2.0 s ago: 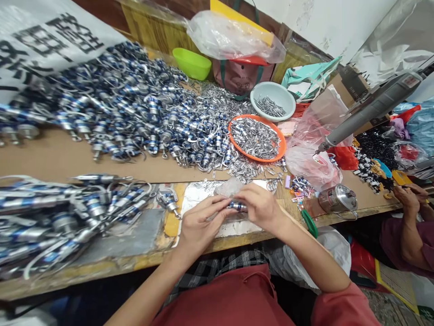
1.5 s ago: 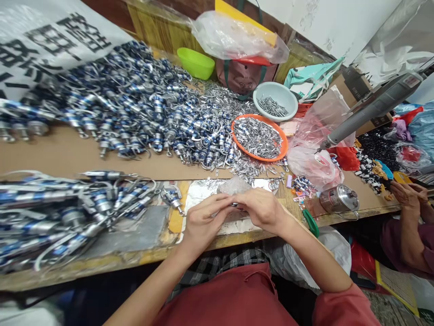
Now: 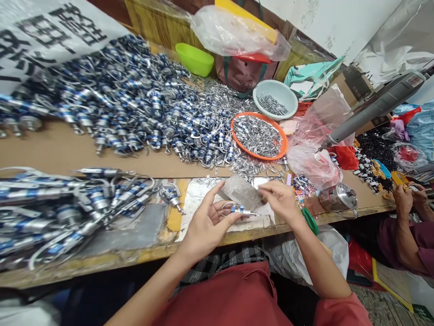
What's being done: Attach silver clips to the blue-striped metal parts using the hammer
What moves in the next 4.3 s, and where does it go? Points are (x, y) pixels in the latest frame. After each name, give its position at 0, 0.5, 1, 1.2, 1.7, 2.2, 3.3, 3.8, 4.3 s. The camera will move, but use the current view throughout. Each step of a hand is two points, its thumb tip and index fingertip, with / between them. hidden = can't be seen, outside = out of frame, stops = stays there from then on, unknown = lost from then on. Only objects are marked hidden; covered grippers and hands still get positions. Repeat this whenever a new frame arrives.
wooden-handled hammer: (290, 213) (290, 213) (290, 213) (290, 213) (290, 213) (281, 205) (286, 201) (292, 207) (288, 203)
blue-striped metal part with white loop: (237, 209) (235, 211) (237, 211) (236, 211) (236, 210) (236, 209) (240, 215) (245, 221) (238, 210)
left hand: (239, 211)/(224, 182) (237, 213)/(221, 176) (242, 215)/(226, 180) (241, 214)/(225, 180) (242, 214)/(223, 178) (242, 212)/(222, 177) (240, 220)/(225, 179) (243, 233)/(221, 187) (244, 213)/(221, 179)
right hand: (260, 191)/(253, 191) (262, 190)/(259, 189) (260, 184)/(254, 184) (243, 208)/(233, 211) (269, 208)/(256, 200) (275, 209)/(270, 192) (282, 193)/(280, 187) (265, 191)/(256, 191) (286, 207)/(285, 200)

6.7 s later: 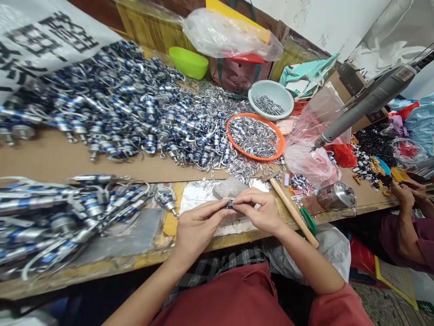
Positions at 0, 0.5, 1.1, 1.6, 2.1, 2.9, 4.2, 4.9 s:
wooden-handled hammer: (291, 209) (291, 209) (291, 209) (291, 209) (291, 209) (291, 209) (291, 209) (272, 205)
blue-striped metal part with white loop: (230, 205) (234, 206) (236, 214) (233, 210) (235, 214) stops
left hand: (230, 209)/(230, 201) (231, 211)/(230, 209) (233, 214)/(232, 210) (235, 210)/(226, 187) (236, 212)/(225, 184) (237, 212)/(226, 184) (234, 215)/(240, 209) (236, 212)/(221, 201)
right hand: (235, 204)/(231, 207) (246, 217)/(237, 219) (240, 216)/(239, 219) (262, 179)/(257, 180) (262, 177)/(256, 176) (262, 187)/(257, 188) (263, 211)/(249, 209) (284, 223)/(271, 207)

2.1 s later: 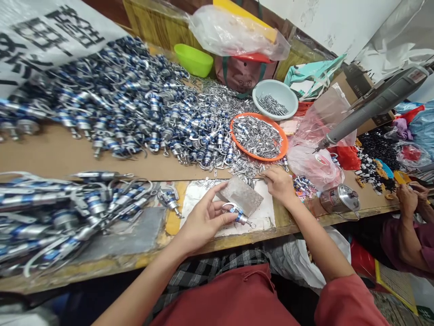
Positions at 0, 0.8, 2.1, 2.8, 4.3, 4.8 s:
wooden-handled hammer: (294, 211) (294, 211) (294, 211) (276, 207) (299, 226) (299, 226)
left hand: (239, 213)/(227, 184) (240, 213)/(229, 184) (237, 216)/(243, 210) (239, 214)/(224, 202) (239, 215)/(240, 198) (237, 217)/(238, 217)
right hand: (265, 177)/(259, 177) (265, 188)/(259, 189) (265, 213)/(252, 210) (287, 225)/(275, 209) (244, 213)/(243, 210) (248, 228)/(242, 224)

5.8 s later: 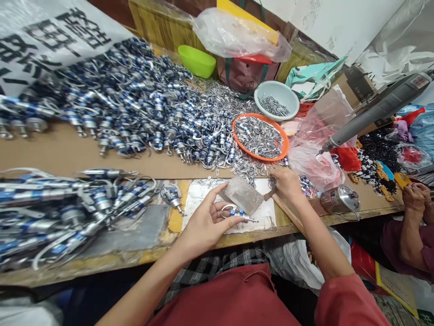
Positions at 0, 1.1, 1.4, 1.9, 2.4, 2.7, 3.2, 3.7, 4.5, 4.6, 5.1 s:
wooden-handled hammer: (293, 217) (293, 217) (293, 217) (289, 214) (282, 219) (289, 209) (304, 225) stops
blue-striped metal part with white loop: (237, 213) (233, 208) (234, 209) (237, 211) (239, 211) (217, 211) hidden hidden (143, 229) stops
blue-striped metal part with white loop: hidden hidden hidden hidden hidden hidden hidden (206, 160) (234, 177) (235, 199) (218, 223)
left hand: (244, 216)/(227, 185) (239, 214)/(223, 179) (239, 214)/(224, 180) (240, 214)/(224, 180) (242, 213)/(225, 179) (218, 215)/(205, 184) (212, 161)/(210, 160) (206, 166)/(205, 163) (226, 179)/(227, 179) (233, 203)/(235, 200) (217, 225)/(224, 220)
right hand: (277, 176)/(267, 174) (244, 214)/(236, 210) (246, 214)/(237, 213) (287, 212)/(285, 204) (278, 224)/(261, 205) (286, 213)/(283, 198) (276, 185)/(266, 179) (265, 171)/(258, 166) (260, 176)/(259, 172) (245, 199)/(240, 199) (222, 231)/(221, 226)

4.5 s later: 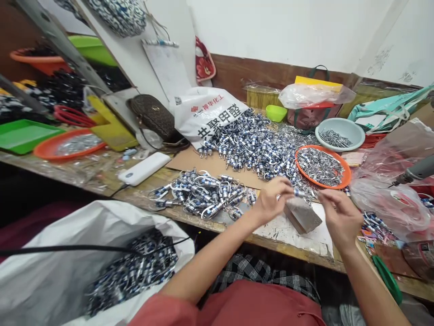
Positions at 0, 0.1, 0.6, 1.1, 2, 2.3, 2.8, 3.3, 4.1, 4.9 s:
wooden-handled hammer: (370, 263) (370, 263) (370, 263) (370, 263) (370, 263) (370, 263) (370, 263) (370, 263) (356, 235) (339, 249)
blue-striped metal part with white loop: (298, 193) (298, 209) (284, 224) (268, 230) (292, 228) (298, 225) stops
left hand: (292, 193)/(292, 193) (297, 212)/(298, 210) (283, 226)/(289, 224) (277, 233)/(266, 228) (296, 223)/(293, 226) (301, 226)/(295, 209) (299, 221)/(289, 200) (296, 221)/(285, 198) stops
right hand: (319, 197)/(318, 193) (307, 211)/(302, 210) (288, 230)/(286, 227) (290, 246)/(272, 238) (299, 236)/(293, 229) (301, 234)/(298, 228) (328, 202)/(320, 196) (307, 223)/(298, 220) (329, 217)/(329, 217) (333, 250)/(320, 226)

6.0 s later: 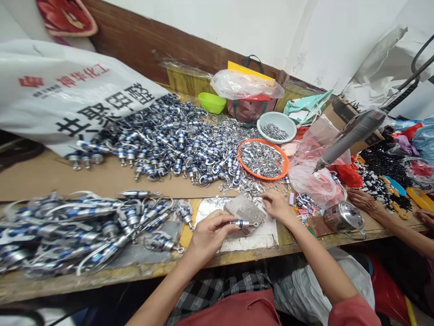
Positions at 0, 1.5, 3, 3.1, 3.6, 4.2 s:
wooden-handled hammer: hidden (297, 234) (297, 234) (297, 234) (297, 234) (291, 226)
left hand: (237, 224)/(239, 222) (239, 227)/(240, 231) (242, 225)/(235, 200) stops
right hand: (265, 200)/(259, 198) (254, 237)/(244, 235) (247, 219)/(244, 224) (247, 219)/(242, 225) (241, 219)/(232, 208) (290, 230)/(287, 221)

